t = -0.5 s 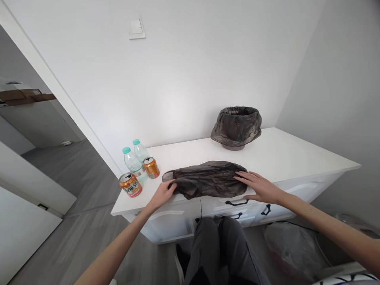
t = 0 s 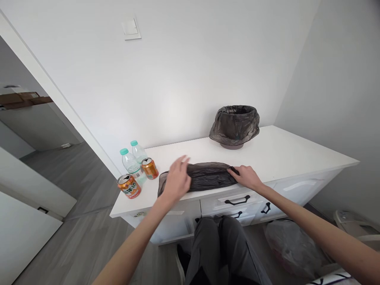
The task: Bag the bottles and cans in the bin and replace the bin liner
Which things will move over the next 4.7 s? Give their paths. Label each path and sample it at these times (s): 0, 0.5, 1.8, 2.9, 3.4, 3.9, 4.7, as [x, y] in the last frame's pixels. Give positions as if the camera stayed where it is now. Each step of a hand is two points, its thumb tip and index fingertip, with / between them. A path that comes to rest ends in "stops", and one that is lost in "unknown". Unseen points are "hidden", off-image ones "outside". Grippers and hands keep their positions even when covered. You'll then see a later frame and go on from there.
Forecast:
loose black plastic bin liner: [203, 176] [198, 181] [189, 184] [190, 176] [192, 178] [233, 157] [248, 153]
left hand: [186, 176]/[186, 161] [190, 179]/[190, 169] [197, 211]/[196, 190] [192, 188]/[192, 176] [177, 182]/[180, 173] [175, 178]/[176, 173] [190, 171]/[187, 163]
right hand: [229, 170]/[234, 175] [231, 177]/[234, 181] [185, 167]/[187, 166] [190, 179]/[186, 170] [182, 189]/[183, 177] [223, 165]/[223, 159] [215, 171]/[213, 161]

